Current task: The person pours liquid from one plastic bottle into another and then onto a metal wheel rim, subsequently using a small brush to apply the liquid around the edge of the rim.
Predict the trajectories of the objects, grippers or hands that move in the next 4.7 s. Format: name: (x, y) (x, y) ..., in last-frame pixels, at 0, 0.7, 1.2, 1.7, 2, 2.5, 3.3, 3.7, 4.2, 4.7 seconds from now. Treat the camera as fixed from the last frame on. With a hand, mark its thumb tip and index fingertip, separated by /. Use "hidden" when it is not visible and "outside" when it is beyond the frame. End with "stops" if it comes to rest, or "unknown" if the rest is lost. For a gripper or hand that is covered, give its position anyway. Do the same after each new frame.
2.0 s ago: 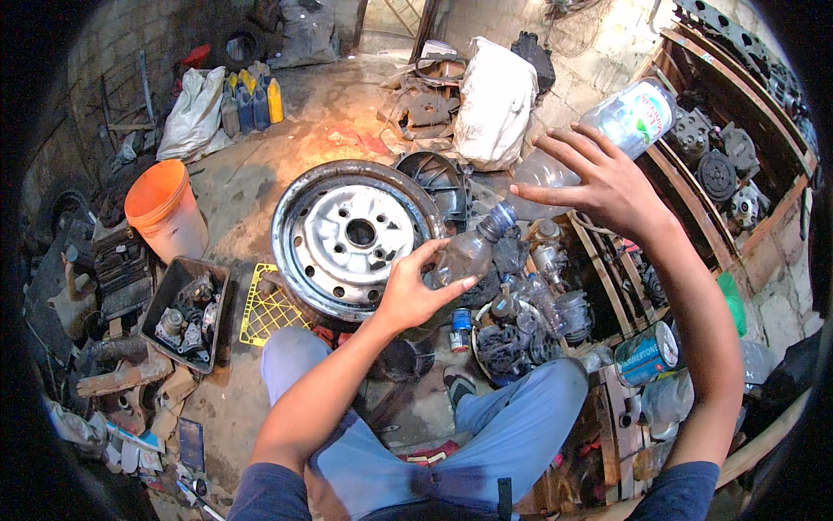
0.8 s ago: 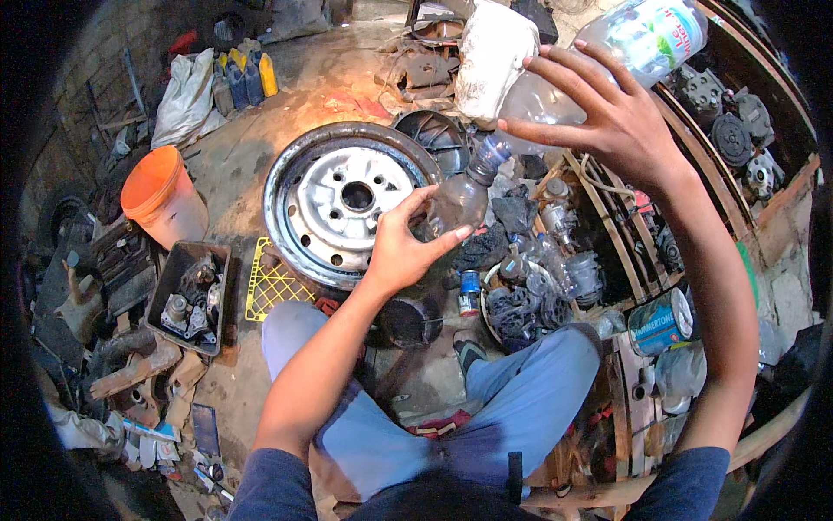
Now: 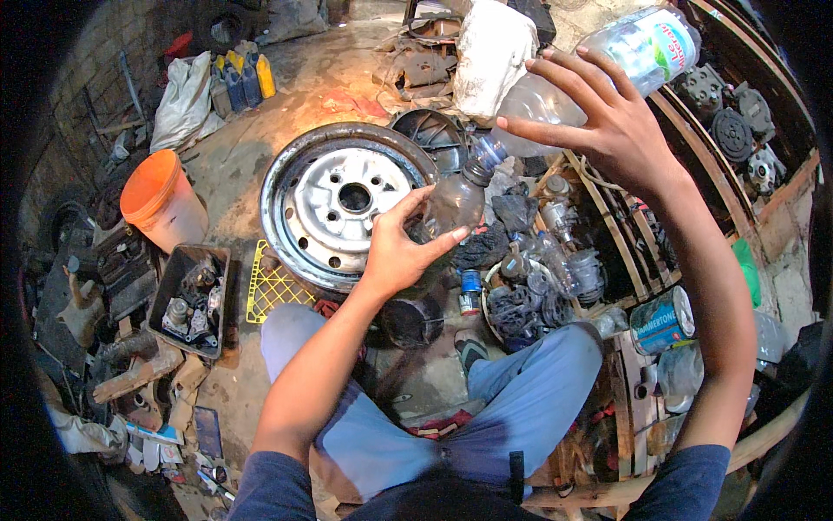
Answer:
large clear water bottle with label: (596, 81) (593, 90) (600, 115) (590, 136) (583, 145) (525, 192) (481, 236) (459, 250) (449, 266) (465, 280)
small dirty plastic bottle: (448, 211) (446, 212) (447, 218) (449, 223) (448, 226) (449, 243) (424, 312) (416, 316) (430, 336) (440, 335)
left hand: (463, 235)/(438, 192) (459, 236)/(435, 195) (461, 240)/(441, 198) (463, 244)/(443, 201) (461, 248)/(443, 206) (460, 267)/(439, 225) (433, 331)/(422, 289) (425, 335)/(418, 299) (430, 352)/(435, 320) (439, 349)/(445, 319)
right hand: (583, 118)/(506, 125) (576, 125)/(504, 126) (571, 154)/(514, 140) (571, 164)/(519, 145) (566, 172)/(518, 147) (510, 221)/(533, 155) (469, 242)/(493, 211) (452, 265)/(468, 229) (452, 289)/(456, 251) (488, 297)/(482, 276)

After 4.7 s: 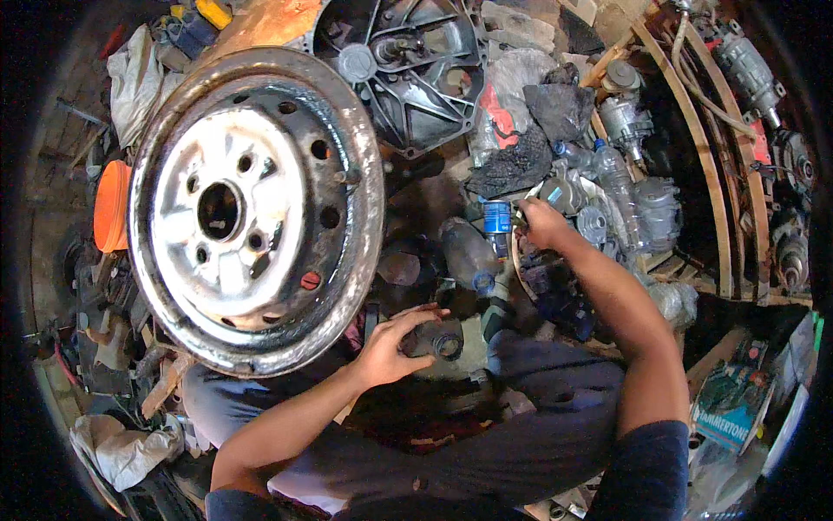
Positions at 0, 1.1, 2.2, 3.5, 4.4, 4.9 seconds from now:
small dirty plastic bottle: (431, 340) (435, 328) (433, 328) (445, 340) (454, 352) (440, 358)
gray bottle cap: hidden hidden hidden (501, 214) (515, 120) (558, 160)
left hand: (431, 357)/(438, 318) (439, 350)/(438, 309) (437, 352)/(437, 309) (440, 362)/(448, 319) (464, 377)/(459, 326) (461, 393)/(423, 321)
right hand: (520, 236)/(513, 204) (495, 209)/(496, 189) (439, 239)/(435, 232) (502, 204)/(495, 209) (533, 97)/(499, 112) (599, 152)/(538, 137)

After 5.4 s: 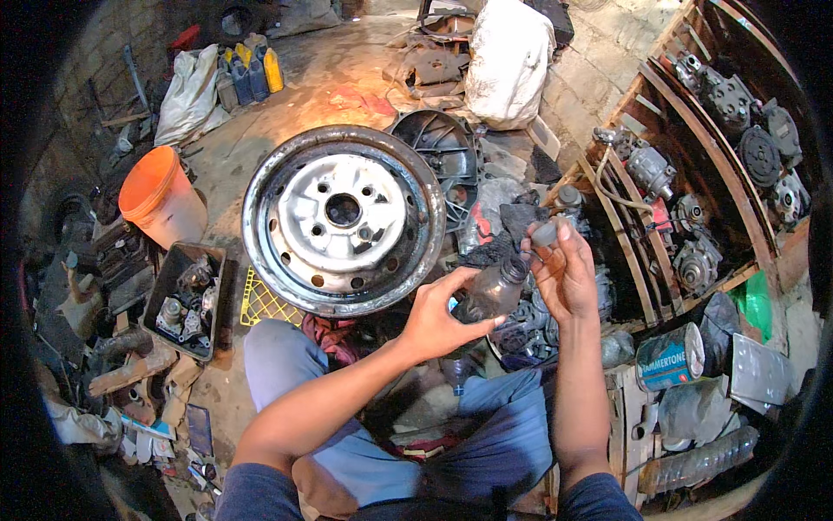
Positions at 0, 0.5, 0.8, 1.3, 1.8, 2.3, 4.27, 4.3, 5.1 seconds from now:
small dirty plastic bottle: (488, 294) (480, 293) (475, 284) (482, 269) (483, 278) (484, 282) (491, 296) (491, 296) (482, 294)
gray bottle cap: (543, 233) (509, 253) (509, 246) (520, 224) (514, 240) (517, 245) (532, 258) stops
left hand: (497, 321)/(481, 277) (486, 321)/(473, 272) (484, 308)/(467, 258) (495, 290)/(478, 237) (495, 300)/(479, 250) (496, 307)/(479, 256) (500, 308)/(498, 290) (498, 308)/(498, 291) (498, 310)/(495, 283)
right hand: (562, 229)/(549, 226) (512, 264)/(519, 236) (510, 259)/(508, 234) (509, 232)/(513, 207) (513, 251)/(507, 217) (518, 257)/(514, 232) (515, 253)/(521, 252) (516, 254)/(523, 253) (529, 257)/(525, 258)

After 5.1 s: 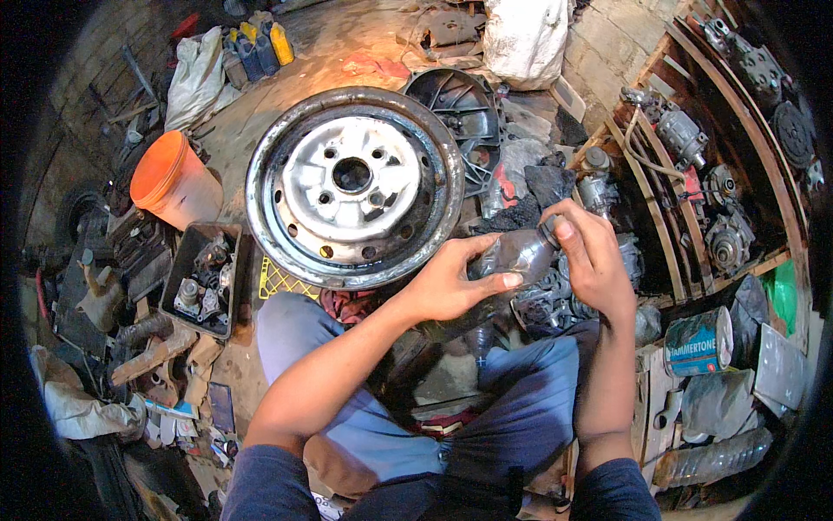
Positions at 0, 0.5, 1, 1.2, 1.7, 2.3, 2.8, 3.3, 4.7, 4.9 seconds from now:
small dirty plastic bottle: (504, 264) (479, 305) (494, 291) (494, 282) (497, 295) (495, 287) (500, 284) (498, 285) (483, 189) (473, 194)
gray bottle cap: (557, 228) (550, 268) (538, 262) (535, 256) (544, 272) (538, 264) (538, 257) (540, 264) (471, 119) (462, 115)
left hand: (521, 282)/(519, 251) (507, 303)/(509, 285) (506, 308)/(503, 269) (503, 303)/(502, 258) (504, 317)/(509, 274) (503, 309)/(494, 258) (510, 306)/(494, 257) (501, 312)/(495, 250) (497, 199)/(460, 166) (475, 219)/(439, 163)
right hand: (556, 224)/(551, 224) (554, 289)/(540, 254) (534, 270)/(544, 257) (535, 272)/(533, 247) (545, 295)/(539, 263) (532, 266)/(548, 261) (530, 236)/(539, 251) (529, 241)/(539, 255) (483, 255)/(497, 192) (467, 248)/(490, 179)

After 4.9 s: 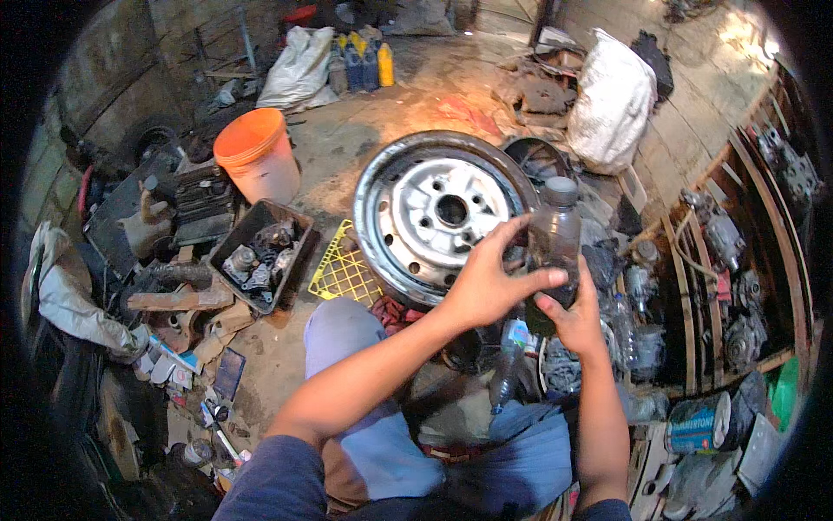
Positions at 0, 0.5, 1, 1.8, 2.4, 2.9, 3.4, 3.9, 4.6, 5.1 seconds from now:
small dirty plastic bottle: (552, 254) (578, 218) (494, 180) (492, 180) (493, 184) (499, 187) (520, 211) (551, 296) (440, 383) (446, 393)
gray bottle cap: (560, 190) (616, 148) (460, 138) (449, 170) (442, 175) (449, 171) (491, 159) (580, 249) (444, 382) (450, 395)
left hand: (553, 273)/(534, 223) (439, 230)/(435, 206) (336, 152)/(340, 155) (342, 154)/(348, 157) (343, 154)/(350, 157) (344, 154)/(351, 157) (342, 155)/(350, 157) (369, 189)/(381, 181) (441, 390)/(450, 358) (446, 405)/(455, 381)
right hand: (536, 297)/(563, 246) (565, 229)/(592, 213) (488, 215)/(507, 173) (501, 209)/(497, 160) (503, 211)/(500, 160) (504, 218)/(511, 165) (506, 243)/(534, 204) (524, 313)/(550, 286) (447, 401)/(452, 374) (493, 372)/(492, 358)

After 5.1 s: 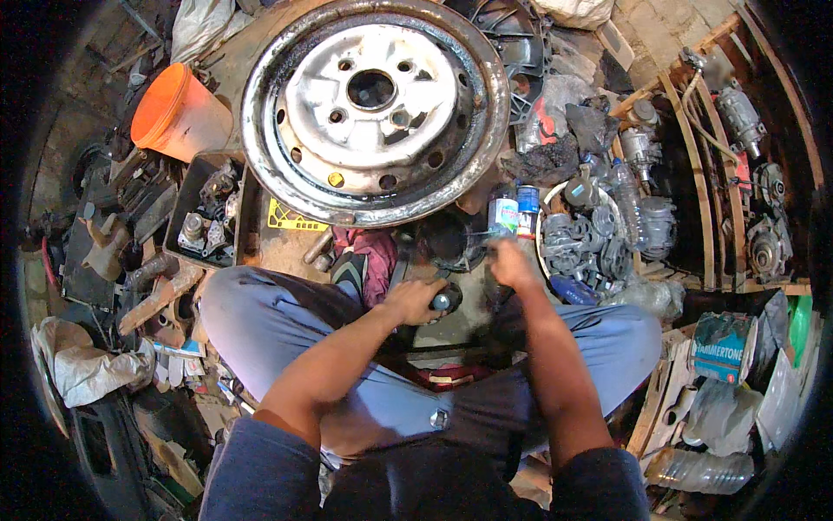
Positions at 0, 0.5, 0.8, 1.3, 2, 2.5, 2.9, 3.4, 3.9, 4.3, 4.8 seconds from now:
small dirty plastic bottle: (437, 301) (451, 306) (470, 291) (473, 280) stops
gray bottle cap: (442, 302) (458, 317) (493, 286) hidden hidden hidden hidden hidden hidden hidden hidden
small thin brush: (480, 234) (483, 238) (487, 241) (511, 235) (566, 189) (557, 199) (533, 170) (356, 30) (283, 61) (277, 69) (293, 41)
left hand: (439, 316)/(444, 284) (446, 322)/(450, 293) (452, 306)/(451, 288) (468, 302)/(474, 269) (511, 207)/(515, 197) (511, 183)/(517, 180) (473, 161)/(480, 157) (197, 70)/(234, 72) (226, 67)/(256, 81) (215, 71)/(248, 84) (220, 65)/(253, 81)
right hand: (486, 265)/(483, 248) (493, 248)/(490, 236) (492, 255)/(492, 245) (524, 239)/(524, 240) (591, 192)/(583, 193) (598, 192)/(588, 193) (596, 162)/(584, 142) (361, 37)/(366, 36) (306, 63)/(304, 62) (301, 65)/(298, 66) (306, 45)/(309, 47)

